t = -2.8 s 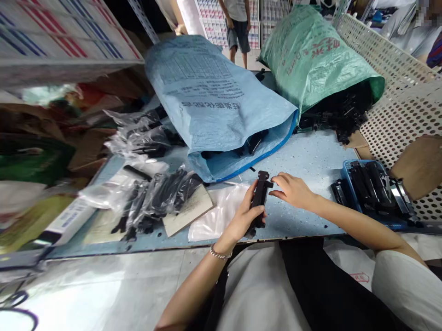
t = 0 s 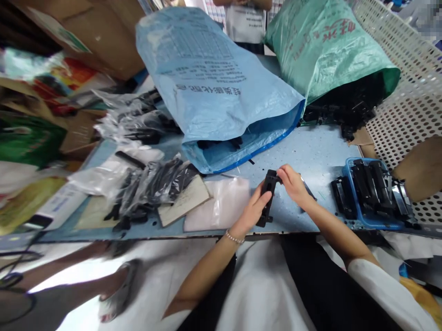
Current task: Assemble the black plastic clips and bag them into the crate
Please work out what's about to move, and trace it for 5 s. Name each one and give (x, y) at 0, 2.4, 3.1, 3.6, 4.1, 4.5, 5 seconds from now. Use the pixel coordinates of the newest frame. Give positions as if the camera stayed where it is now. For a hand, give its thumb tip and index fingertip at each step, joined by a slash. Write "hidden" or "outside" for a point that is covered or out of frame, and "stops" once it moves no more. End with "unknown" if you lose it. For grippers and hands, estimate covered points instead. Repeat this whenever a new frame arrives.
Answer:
black plastic clip: (267, 197) (285, 185) stops
black plastic clip: hidden (217, 153) (262, 189) (258, 206) (247, 202) (254, 195) (268, 190)
left hand: (268, 190)/(270, 183) (225, 148)/(227, 151) (270, 203)/(257, 180) (267, 199)/(263, 180) (250, 187)/(253, 177) (256, 187)/(252, 175) (245, 152)/(242, 146)
right hand: (277, 173)/(275, 179) (357, 179)/(357, 169) (277, 178)/(274, 164) (268, 193)/(269, 180) (260, 199)/(265, 201) (266, 208)/(271, 214) (277, 200)/(278, 201)

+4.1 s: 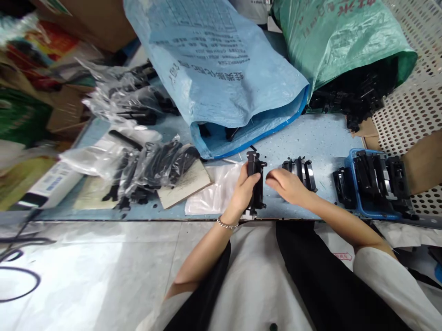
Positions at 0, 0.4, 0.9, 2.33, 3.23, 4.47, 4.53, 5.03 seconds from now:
black plastic clip: (255, 182) (261, 177) (276, 172) stops
black plastic clip: hidden hidden hidden (262, 175) (251, 169) (261, 170) (262, 176) (277, 172)
left hand: (254, 172)/(256, 162) (259, 173)/(255, 161) (247, 136)/(244, 130) (267, 183)/(249, 169) (260, 167)/(255, 169) (260, 167)/(254, 163) (260, 167)/(251, 159) (255, 149)/(252, 138)
right hand: (263, 184)/(268, 186) (268, 194)/(273, 200) (279, 186)/(280, 187) (263, 187)/(265, 204) (259, 199)/(266, 200) (270, 187)/(272, 190) (278, 180)/(278, 176) (308, 179)/(305, 172)

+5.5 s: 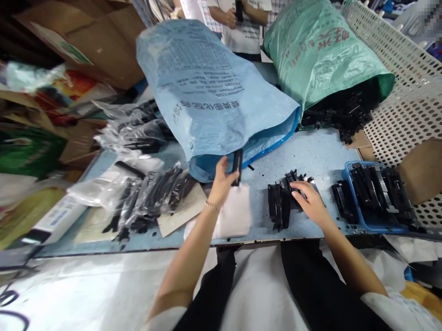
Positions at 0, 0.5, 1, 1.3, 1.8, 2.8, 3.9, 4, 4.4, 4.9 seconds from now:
black plastic clip: (237, 167) (259, 193) (257, 208) (245, 199) (260, 201) (255, 186) (234, 222) (237, 220) (217, 209) (119, 206)
small clear plastic bag: hidden hidden hidden hidden hidden (228, 208) (221, 207) (222, 205) (222, 204) (127, 192)
left hand: (240, 169)/(229, 154) (269, 208)/(250, 187) (264, 200)/(266, 204) (249, 188)/(258, 186) (257, 188)/(265, 194) (239, 209)/(237, 210) (220, 216)/(222, 194) (227, 223)/(230, 202) (234, 234)/(241, 219) (120, 218)/(113, 211)
right hand: (292, 193)/(288, 187) (256, 192)/(258, 175) (266, 182)/(267, 189) (252, 227)/(260, 225) (288, 194)/(286, 184) (262, 200)/(263, 202) (254, 221)/(248, 239) (250, 217)/(248, 233) (243, 240)/(238, 218) (286, 198)/(278, 194)

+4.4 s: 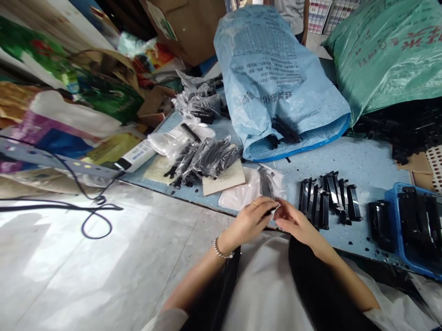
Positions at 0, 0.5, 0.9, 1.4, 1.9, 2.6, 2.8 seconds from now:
black plastic clip: (306, 199) (306, 199) (306, 197) (288, 174) (289, 175) (282, 209) (282, 200)
black plastic clip: (267, 187) (185, 160) (191, 161) stops
small clear plastic bag: (267, 184) (191, 151) (191, 154) hidden hidden hidden hidden
small clear plastic bag: hidden hidden (257, 191) (260, 187) (261, 188) (260, 187) (271, 189)
left hand: (268, 215)/(279, 203) (181, 170)/(178, 163) (273, 192)/(269, 193) (269, 194)/(266, 192) (271, 195)/(265, 193) (257, 194)/(268, 181) (267, 209)/(282, 193)
right hand: (276, 223)/(272, 202) (322, 200)/(313, 193) (309, 183)/(298, 185) (287, 188)/(282, 191) (289, 190)/(287, 192) (293, 218)/(285, 227) (285, 208)/(279, 215)

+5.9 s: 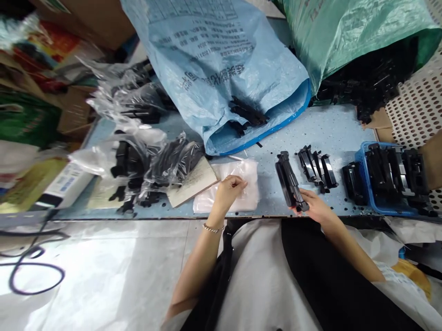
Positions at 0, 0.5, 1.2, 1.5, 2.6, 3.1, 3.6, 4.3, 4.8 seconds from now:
black plastic clip: (328, 171) (328, 171) (328, 171) (328, 171) (328, 171) (328, 171) (328, 171) (322, 170) (312, 171)
black plastic clip: (311, 165) (311, 165) (311, 165) (311, 165) (284, 167) (263, 190) (255, 181) (136, 154) (129, 164)
black plastic clip: (291, 182) (262, 192) (244, 176) (137, 150) (151, 172) hidden hidden hidden hidden
small clear plastic bag: (235, 182) (231, 181) (243, 172) (140, 143) (155, 152) hidden hidden hidden hidden
small clear plastic bag: hidden hidden hidden hidden (234, 183) (234, 180) (249, 174) (138, 144) (137, 147)
left hand: (244, 183)/(242, 189) (234, 184)/(240, 182) (245, 206)/(254, 194) (140, 179)/(148, 174) (244, 185)/(241, 190) (236, 188)/(242, 182) (256, 210)/(266, 192) (161, 167)/(159, 159) (248, 186)/(249, 191)
right hand: (292, 193)/(292, 200) (274, 200)/(267, 208) (262, 204)/(259, 202) (283, 190)/(277, 188) (287, 180)/(284, 179) (270, 196)/(268, 197) (259, 192)/(262, 195) (317, 173)/(313, 170) (315, 180)/(315, 181)

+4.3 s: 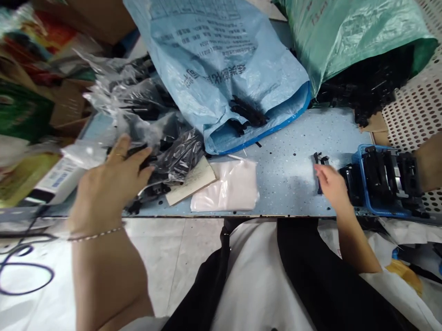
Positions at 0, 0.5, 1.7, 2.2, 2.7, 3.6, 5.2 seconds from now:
black plastic clip: (320, 171) (310, 172) (259, 186) (241, 177) (111, 132) (122, 141) (122, 141)
black plastic clip: (135, 150) (128, 160) hidden hidden hidden hidden hidden
black plastic clip: (249, 111) (249, 111) (249, 111) (249, 111) (249, 111) (249, 110) (285, 175)
small clear plastic bag: (227, 185) (233, 182) (247, 177) (243, 172) (118, 122) (118, 132) (118, 132)
left hand: (160, 164)/(158, 156) (247, 185)/(247, 190) (252, 205)/(261, 184) (237, 197)/(236, 195) (112, 130)/(101, 136) (251, 175)/(255, 170) unknown
right hand: (316, 174)/(311, 170) (313, 181)/(314, 182) (260, 189)/(260, 195) (261, 197)/(255, 190) (263, 193)/(259, 191) (259, 119)/(258, 112) (280, 192)/(288, 190)

